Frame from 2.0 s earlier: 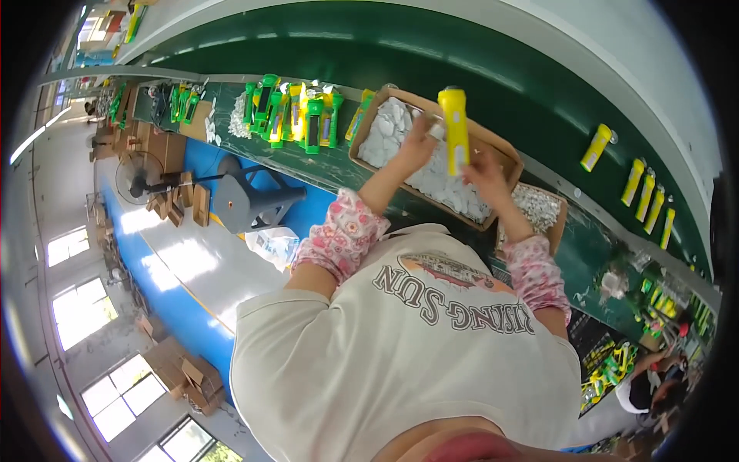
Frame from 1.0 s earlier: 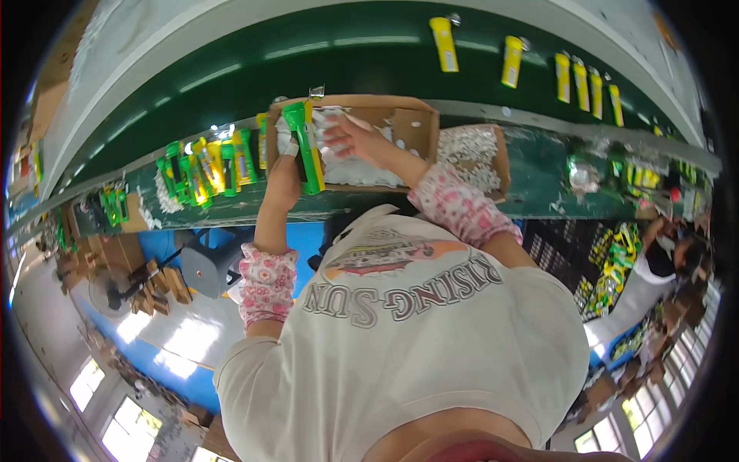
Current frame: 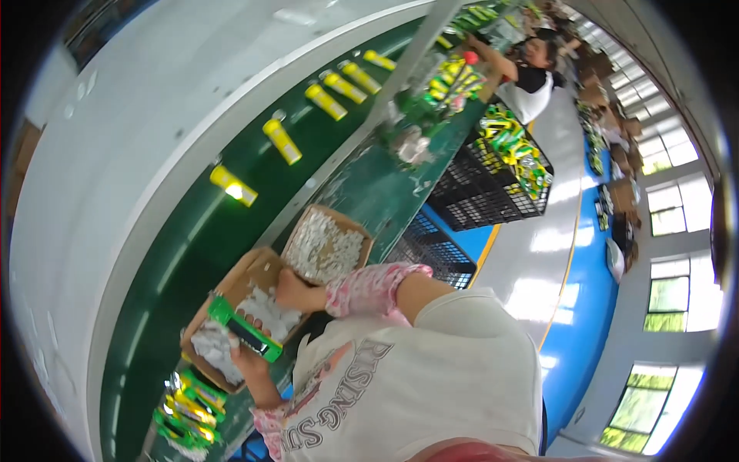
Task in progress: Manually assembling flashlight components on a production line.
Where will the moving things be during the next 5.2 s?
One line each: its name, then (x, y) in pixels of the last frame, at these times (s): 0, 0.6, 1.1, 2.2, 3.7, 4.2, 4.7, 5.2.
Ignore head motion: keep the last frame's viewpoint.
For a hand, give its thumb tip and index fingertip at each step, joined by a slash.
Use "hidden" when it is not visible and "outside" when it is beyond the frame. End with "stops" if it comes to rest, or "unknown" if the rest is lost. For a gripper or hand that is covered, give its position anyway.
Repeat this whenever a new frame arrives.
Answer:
yellow and green flashlight: (245, 328) (249, 314) (256, 306) (285, 244) (232, 293) (229, 292) (235, 288) (253, 325)
white oval plastic piece: hidden hidden (286, 279) (284, 263) (219, 276) hidden hidden hidden
left hand: (230, 339)/(239, 313) (225, 316)/(244, 301) (231, 308)/(239, 287) (270, 268)/(264, 241) (219, 277)/(218, 261) (225, 271)/(219, 261) (236, 270)/(230, 258) (229, 324)/(241, 307)
right hand: (276, 286)/(278, 282) (281, 300)/(282, 296) (289, 276)/(288, 272) (301, 279)/(291, 243) (259, 258)/(249, 256) (263, 277)/(250, 257) (278, 297)/(251, 274) (277, 322)/(259, 299)

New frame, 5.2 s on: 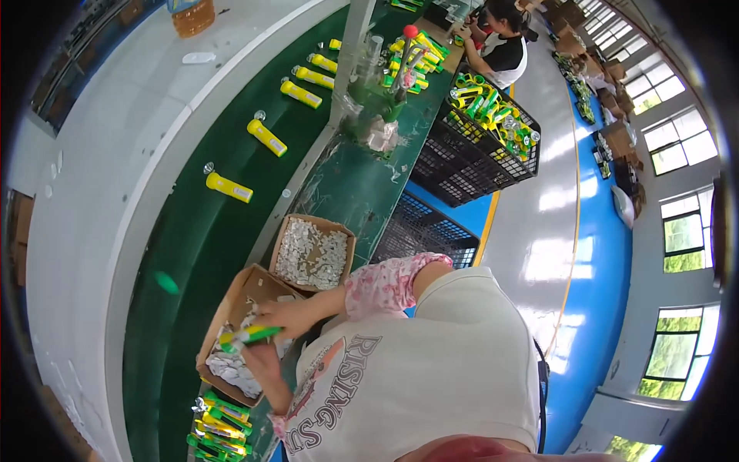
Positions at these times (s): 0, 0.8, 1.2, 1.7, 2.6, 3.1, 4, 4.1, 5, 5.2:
yellow and green flashlight: (249, 336) (257, 340) (268, 326) (263, 329) (254, 337) (228, 206) (235, 201) stops
yellow and green flashlight: (225, 407) (225, 407) (225, 407) (225, 407) (225, 407) (225, 404) (206, 395) (211, 382) (224, 302) (211, 305)
small white switch piece: hidden hidden (259, 309) (248, 330) hidden hidden hidden hidden hidden hidden
left hand: (233, 340)/(242, 324) (242, 353)/(241, 331) (249, 333)/(246, 320) (256, 334)/(241, 327) (235, 351)/(232, 343) (230, 400)/(224, 412) (198, 406)/(197, 389) (204, 394)/(202, 375) (215, 315)/(220, 280) (220, 325)/(214, 290)
right hand: (272, 331)/(252, 313) (317, 261)/(319, 257) (261, 306)/(256, 306) (251, 326)/(247, 324) (267, 356)/(248, 342) (229, 226)/(231, 211) (245, 321)/(240, 318) (244, 320)/(241, 317) (230, 308)/(219, 301) (230, 315)/(217, 314)

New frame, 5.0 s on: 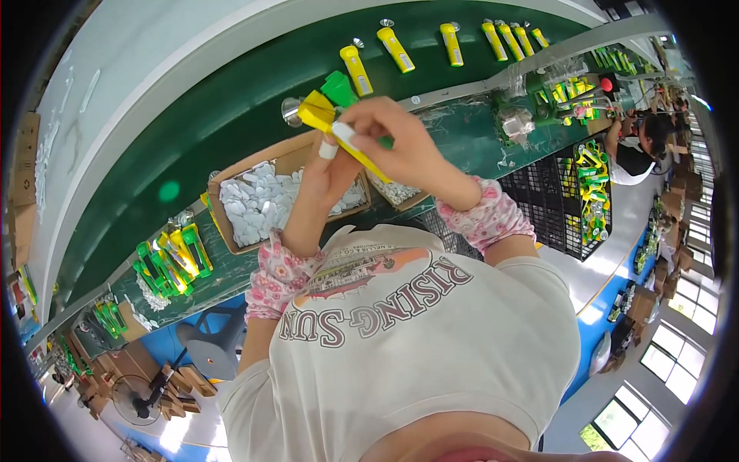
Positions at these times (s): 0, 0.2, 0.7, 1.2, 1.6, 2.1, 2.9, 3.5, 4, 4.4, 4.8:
yellow and green flashlight: (344, 129) (329, 122) (336, 133) (323, 131) (327, 130) (318, 140) (310, 177) (264, 185) (280, 181) (320, 179) (319, 182)
white oval plastic piece: (345, 134) (338, 139) (320, 142) (306, 129) (301, 128) hidden hidden hidden hidden hidden hidden
left hand: (325, 133)/(349, 110) (326, 146)/(336, 113) (311, 127)/(325, 112) (308, 126)/(313, 116) (307, 126)/(310, 113) (308, 133)/(312, 122) (295, 156)/(302, 144) (257, 173)/(273, 169) (272, 170)/(286, 159) (311, 175)/(316, 165) (319, 185)/(317, 173)
right hand: (356, 138)/(353, 123) (350, 144)/(342, 133) (369, 154)/(364, 112) (359, 133)/(347, 116) (358, 130)/(350, 114) (353, 155)/(353, 129) (330, 211)/(330, 210) (380, 185)/(380, 179) (381, 178)/(380, 172) (334, 170)/(340, 164) (327, 166)/(327, 160)

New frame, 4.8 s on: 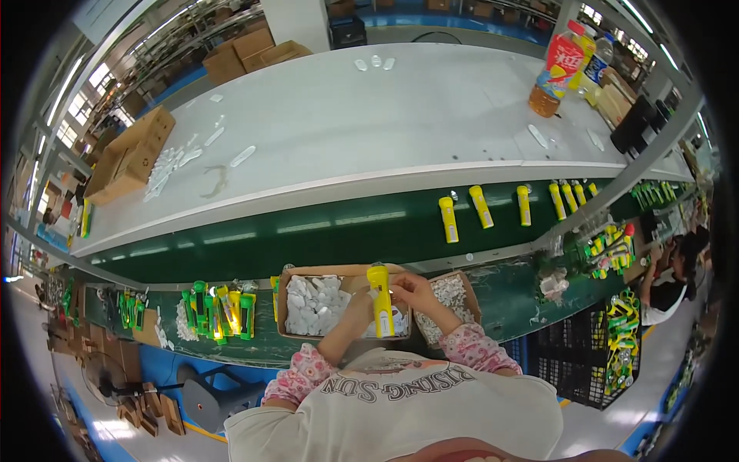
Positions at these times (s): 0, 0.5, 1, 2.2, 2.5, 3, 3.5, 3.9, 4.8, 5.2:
yellow and green flashlight: (381, 300) (386, 298) (377, 304) (400, 232) stops
yellow and green flashlight: (275, 296) (275, 296) (275, 296) (248, 304) (234, 318) (200, 309) (201, 330) (227, 293) stops
white oval plastic piece: hidden hidden hidden hidden hidden hidden (228, 319) (251, 290) (252, 288) hidden
left hand: (383, 300)/(385, 291) (379, 293)/(382, 280) (377, 301)/(373, 289) (252, 302)/(256, 301) (232, 321)/(244, 310) (209, 301)/(230, 292) (233, 323)/(253, 298) (241, 292)/(256, 277) (248, 280)/(257, 274) (252, 281)/(258, 277)
right hand: (393, 289)/(394, 284) (396, 286)/(396, 280) (380, 290)/(388, 279) (340, 288)/(340, 286) (324, 279)/(325, 278) (296, 276)/(295, 272) (228, 327)/(231, 313) (268, 316)/(279, 287) (271, 297)/(278, 280) (260, 303)/(263, 286)

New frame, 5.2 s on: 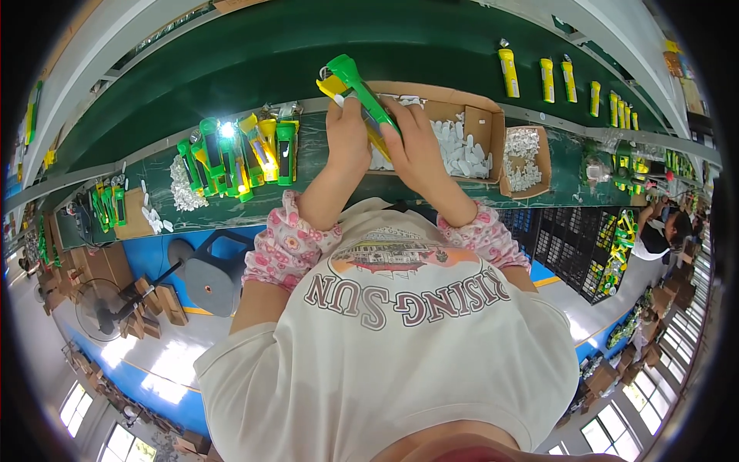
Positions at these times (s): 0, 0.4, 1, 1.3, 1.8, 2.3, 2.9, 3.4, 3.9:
yellow and green flashlight: (358, 104) (356, 108) (318, 139) (352, 126) (335, 140) (359, 146) (348, 147) (391, 48) (452, 54)
left hand: (351, 96)/(358, 90) (353, 93)/(359, 87) (325, 120)/(335, 124) (350, 112)/(367, 105) (335, 118)/(352, 117) (353, 137)/(353, 120) (333, 160)/(318, 136) (263, 151)/(239, 154) (275, 148)/(250, 148)
right hand: (387, 127)/(389, 101) (386, 148)/(384, 111) (484, 135)/(485, 123) (474, 136)/(475, 126) (472, 138)/(471, 131) (372, 135)/(372, 126) (338, 149)/(345, 123) (386, 60)/(396, 48) (311, 130)/(312, 122)

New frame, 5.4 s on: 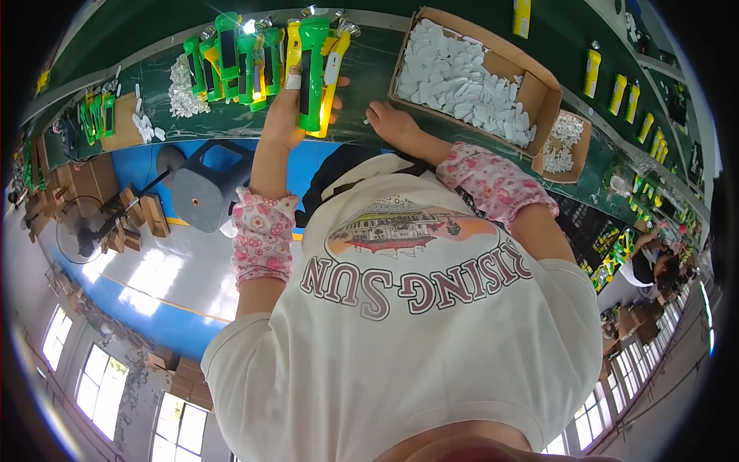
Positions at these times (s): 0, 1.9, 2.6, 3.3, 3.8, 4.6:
yellow and green flashlight: (312, 74) (418, 17) (501, 55) (489, 49) (467, 33) (454, 30)
white oval plastic piece: hidden hidden (522, 87) (481, 52) (443, 17) (433, 24)
left hand: (293, 67)/(331, 65) outside (466, 24)/(504, 30) (474, 33)/(496, 27) (454, 23)/(464, 9) (453, 28)/(454, 9)
right hand: (376, 122)/(374, 117) (508, 97)/(510, 89) (551, 82)/(547, 71) (501, 67)/(530, 26) (505, 68)/(503, 39) (476, 74)/(488, 38)

